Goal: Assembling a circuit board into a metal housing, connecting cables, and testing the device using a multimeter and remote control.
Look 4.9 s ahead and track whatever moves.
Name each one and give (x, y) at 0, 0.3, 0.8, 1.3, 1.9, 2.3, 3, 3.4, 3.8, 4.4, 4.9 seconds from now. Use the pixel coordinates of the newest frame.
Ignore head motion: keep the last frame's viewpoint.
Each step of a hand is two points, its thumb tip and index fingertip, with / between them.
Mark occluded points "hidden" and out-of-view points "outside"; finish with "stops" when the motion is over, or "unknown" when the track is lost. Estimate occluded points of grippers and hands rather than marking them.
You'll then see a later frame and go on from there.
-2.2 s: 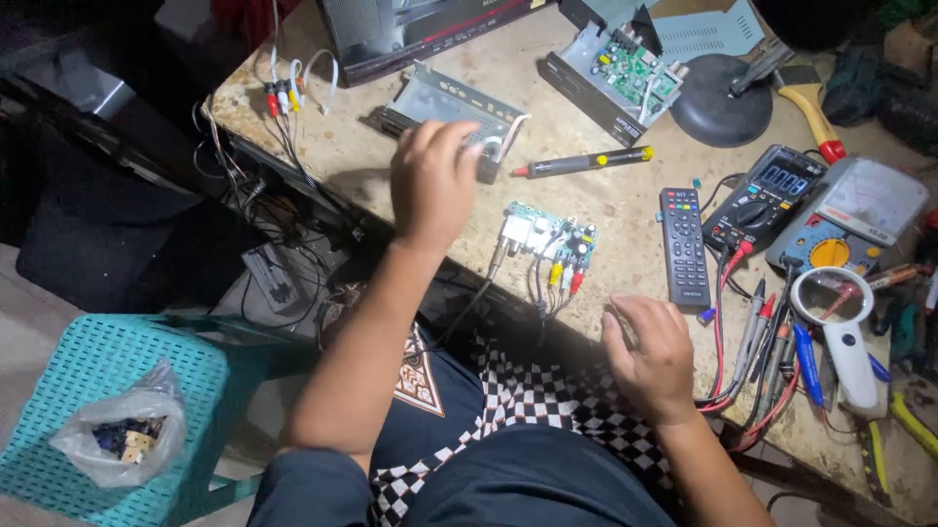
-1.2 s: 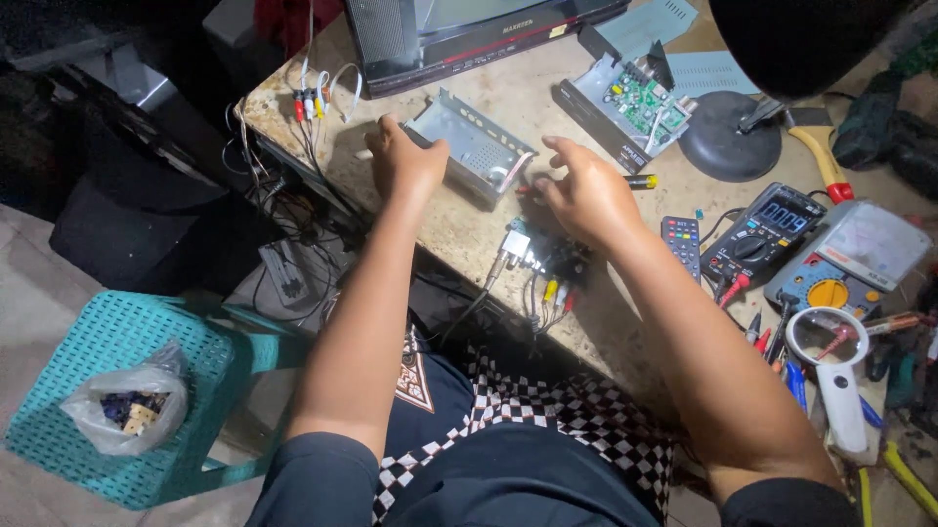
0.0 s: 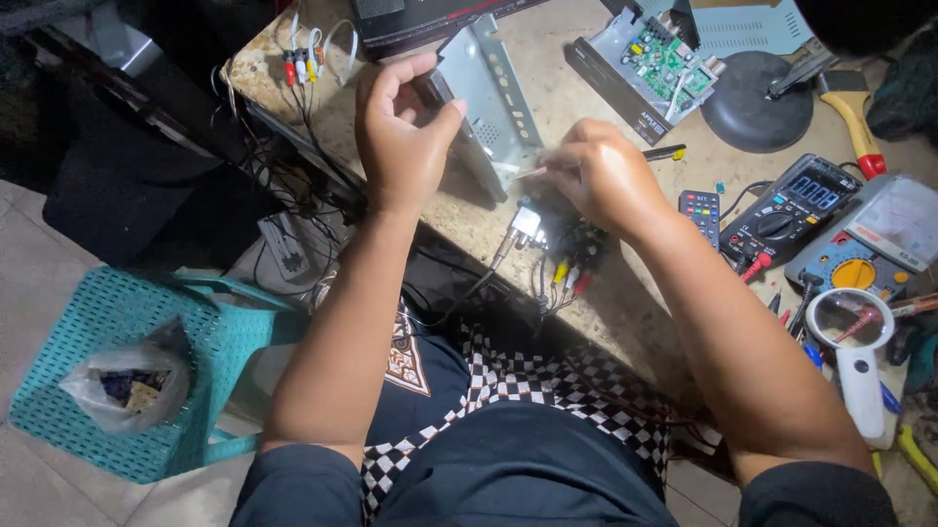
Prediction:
grey metal set-top box housing: (484, 105) (510, 112) (514, 115) (525, 114) (531, 108) (539, 114) (533, 110) (528, 109) (529, 104) (537, 104) (544, 103)
left hand: (459, 105)/(437, 65) (506, 142)/(492, 99) (508, 145)/(497, 103) (503, 152)/(504, 118) (497, 157)/(507, 125) (513, 149)/(507, 131) (473, 132)/(482, 107) (466, 128)/(480, 112) (464, 128)/(475, 117) (476, 130)/(478, 116) (474, 128)/(482, 118)
right hand: (540, 173)/(542, 162) (535, 194)/(540, 186) (535, 194)/(532, 187) (539, 218)/(543, 220) (537, 218)/(550, 217) (534, 219)/(545, 217) (547, 219)/(551, 220) (554, 216)/(554, 230) (560, 227)/(571, 231) (551, 215)/(559, 220) (563, 218)/(574, 229)

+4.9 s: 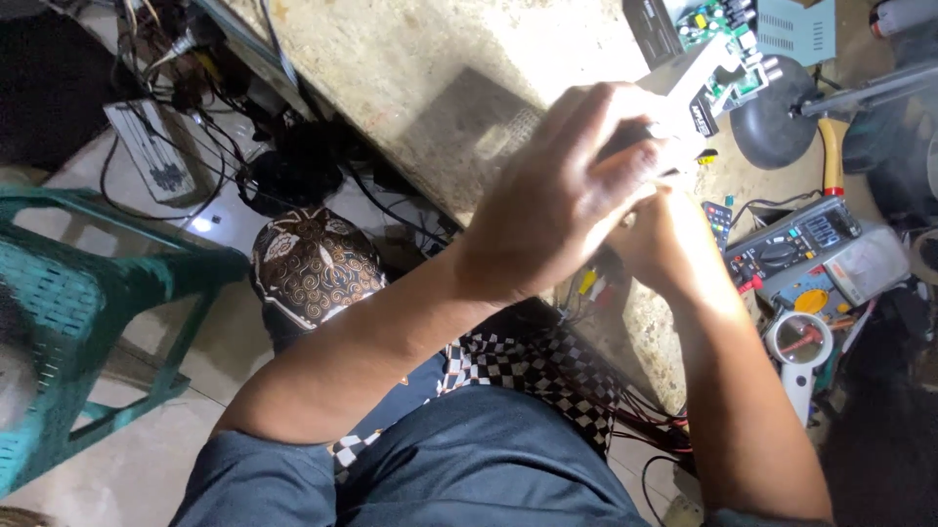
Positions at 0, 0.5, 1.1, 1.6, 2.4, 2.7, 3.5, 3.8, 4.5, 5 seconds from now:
grey metal set-top box housing: (677, 102) (654, 92) (682, 132) (682, 111) (702, 111) (697, 102) (659, 115) stops
black power plug with cord: hidden hidden hidden hidden hidden hidden hidden hidden (179, 340) (343, 306)
left hand: (653, 151)/(650, 131) (642, 166)/(679, 115) (700, 188)/(691, 145) (699, 144)/(675, 80) (703, 129)/(710, 104) (679, 163)/(711, 109) (267, 364)/(242, 362) (236, 354)/(263, 358) (191, 368)/(211, 346) (346, 332)/(354, 296)
right hand: (618, 231)/(629, 247) (597, 179)/(591, 170) (611, 187)/(611, 186) (615, 188)/(612, 180) (600, 197)/(606, 205) (597, 183)/(608, 190) (649, 330)/(662, 317) (667, 331)/(675, 321) (678, 335)/(680, 325) (668, 343)/(667, 337)

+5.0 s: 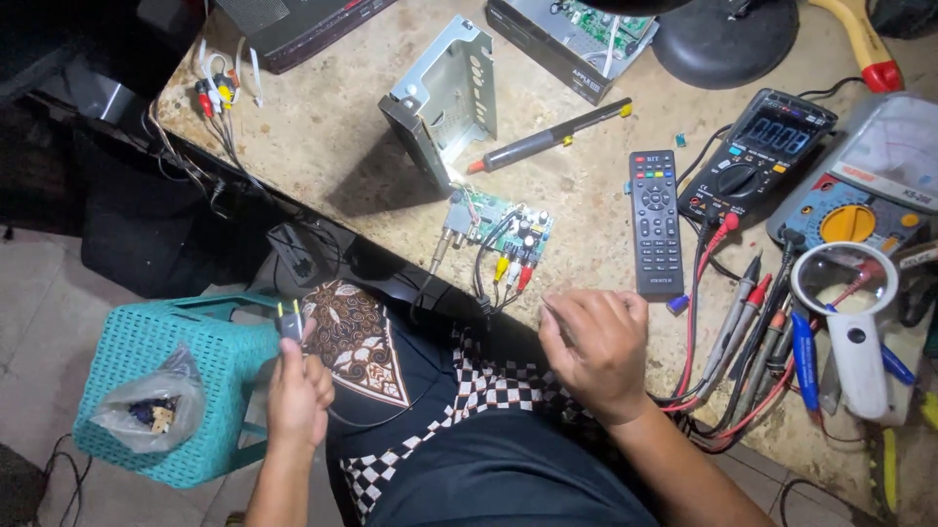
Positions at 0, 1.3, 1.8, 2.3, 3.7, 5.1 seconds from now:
black power plug with cord: (290, 324) (261, 215) (257, 218) hidden hidden hidden
left hand: (282, 340)/(311, 317) (257, 218)/(257, 212) (260, 209)/(262, 210) (265, 274)/(283, 275) (277, 264)/(301, 263) (260, 273)/(286, 272)
right hand: (543, 311)/(544, 305) (537, 305)/(536, 295) (535, 306)/(532, 296) (536, 298)/(534, 289) (547, 296)/(542, 288) (529, 298)/(526, 295)

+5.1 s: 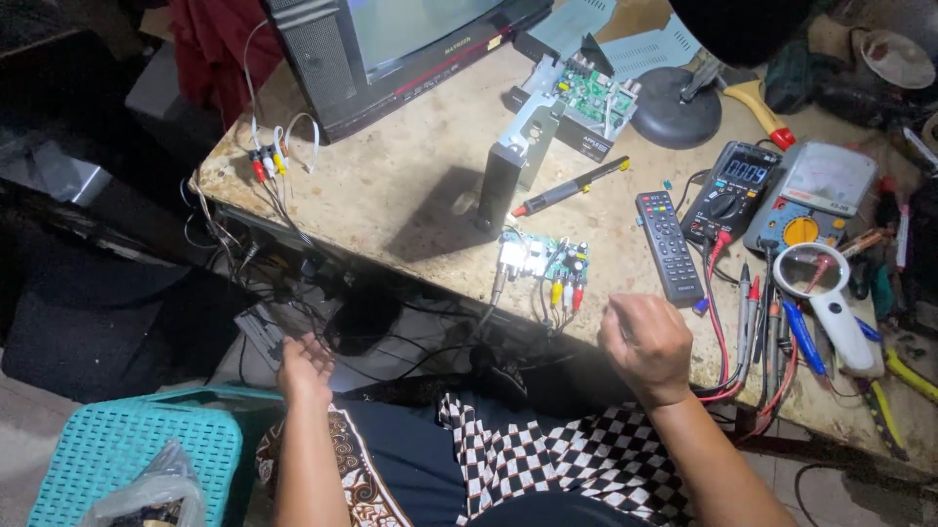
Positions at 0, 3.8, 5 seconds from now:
black USB Wi-Fi antenna dongle: hidden (505, 413) (558, 447)
left hand: (288, 339)/(313, 336) (523, 412)/(515, 409) (562, 435)/(574, 416)

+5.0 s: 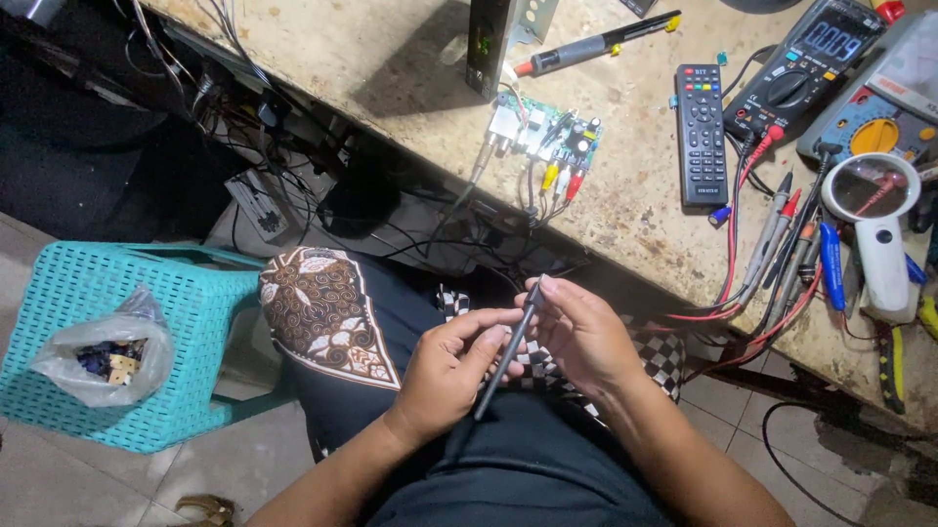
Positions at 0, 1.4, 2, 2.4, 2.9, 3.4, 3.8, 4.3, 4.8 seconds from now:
black USB Wi-Fi antenna dongle: (510, 348) (459, 301) (473, 304) (364, 132) (379, 80) stops
left hand: (505, 334)/(524, 317) (463, 304)/(462, 284) (486, 316)/(502, 312) (381, 138)/(336, 90) (367, 77)/(353, 51) (366, 211)/(360, 201) (362, 208)/(353, 197) (363, 210)/(357, 202) (367, 209)/(360, 201)
right hand: (546, 284)/(529, 286) (522, 362)/(519, 340) (513, 351)/(510, 315) (654, 299)/(660, 270) (829, 123)/(834, 111) (787, 98)/(796, 87) (807, 116)/(778, 105) (806, 92)/(797, 90) (687, 169)/(720, 160)

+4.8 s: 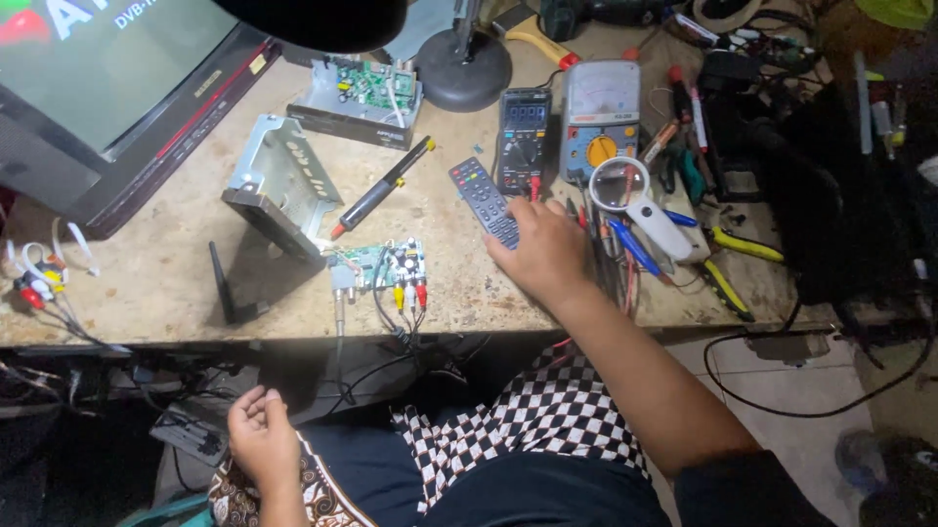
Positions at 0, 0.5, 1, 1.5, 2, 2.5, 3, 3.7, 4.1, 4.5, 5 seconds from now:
black remote control: (485, 202) (469, 214) stops
red-tipped multimeter probe: (576, 227) (576, 227) (584, 235) (474, 365) (471, 295) (462, 254) (479, 266) stops
black-tipped multimeter probe: (572, 238) (572, 238) (573, 231) (451, 375) (319, 363) (333, 336) (339, 334) stops
left hand: (270, 395)/(262, 390) (277, 394)/(269, 390) (276, 418)/(264, 413) (443, 411)/(428, 402) (335, 340)/(326, 324) (334, 313)/(331, 306) (342, 307)/(338, 300) (349, 304)/(345, 301) stops
right hand: (484, 238)/(505, 217) (464, 251)/(487, 237) (573, 274)/(586, 256) (505, 410)/(514, 392) (474, 333)/(457, 287) (442, 254)/(443, 237) (449, 261)/(448, 254) stops

